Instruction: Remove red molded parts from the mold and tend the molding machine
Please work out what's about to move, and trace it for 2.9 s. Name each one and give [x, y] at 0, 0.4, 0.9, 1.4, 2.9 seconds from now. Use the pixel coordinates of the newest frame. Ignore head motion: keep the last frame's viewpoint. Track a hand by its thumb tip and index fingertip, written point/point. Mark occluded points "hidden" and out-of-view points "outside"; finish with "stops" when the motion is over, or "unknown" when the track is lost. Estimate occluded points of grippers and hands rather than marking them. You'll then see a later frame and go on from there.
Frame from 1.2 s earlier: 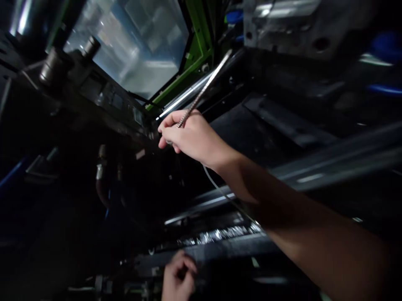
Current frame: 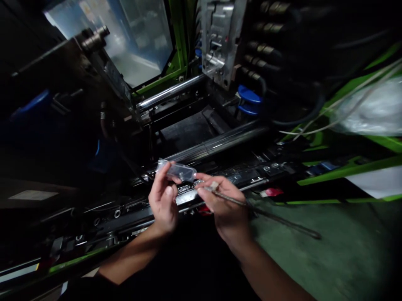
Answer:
ribbed metal rod: [261, 212] [284, 207] [265, 221] [223, 213] [233, 183]
clear plastic lens: [178, 171] [190, 179] [179, 185] [178, 187] [181, 185]
left hand: [169, 186]/[167, 165] [176, 177]/[175, 169] [175, 168]/[175, 175] [184, 168]/[180, 177] [173, 174]/[173, 181]
right hand: [196, 187]/[200, 186] [202, 182]/[212, 178] [199, 192]/[199, 189] [189, 191]/[177, 192] [189, 188]/[185, 185]

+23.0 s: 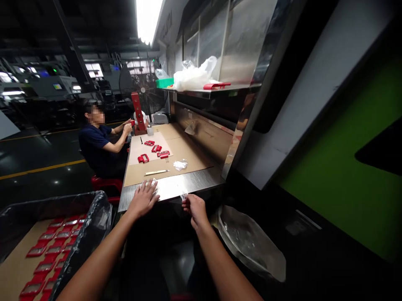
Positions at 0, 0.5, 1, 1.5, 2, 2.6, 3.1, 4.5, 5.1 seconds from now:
clear plastic lens: [185, 197] [175, 245] [174, 254] [175, 252] [177, 252] [181, 257] stops
clear protective film: hidden hidden hidden hidden hidden hidden [192, 298] [195, 298] [193, 290]
left hand: [158, 195]/[157, 182] [171, 241]/[172, 251] [166, 245]/[167, 255] [186, 266]/[185, 285] [168, 238]/[166, 242] [180, 268]/[179, 263] outside outside/[192, 294] outside/[187, 273]
right hand: [184, 195]/[184, 199] [182, 260]/[180, 264] [181, 271]/[183, 290] [183, 270]/[182, 277] [185, 272]/[187, 284] [185, 267]/[190, 286] [190, 271]/[194, 292] [190, 276]/[194, 293] [188, 280]/[193, 298]

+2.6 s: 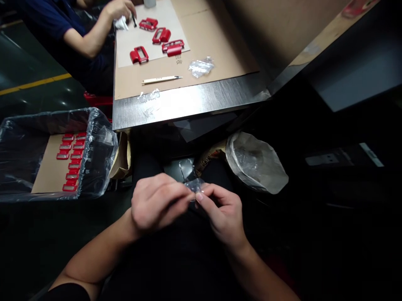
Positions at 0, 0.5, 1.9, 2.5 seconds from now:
clear protective film: hidden [202, 221] [205, 217] [203, 211]
left hand: [191, 196]/[192, 193] [204, 246]/[209, 247] [186, 227]/[201, 215] [183, 213]/[199, 199]
right hand: [196, 191]/[200, 206] [201, 195]/[204, 211] [202, 200]/[204, 213] [199, 203]/[202, 217]

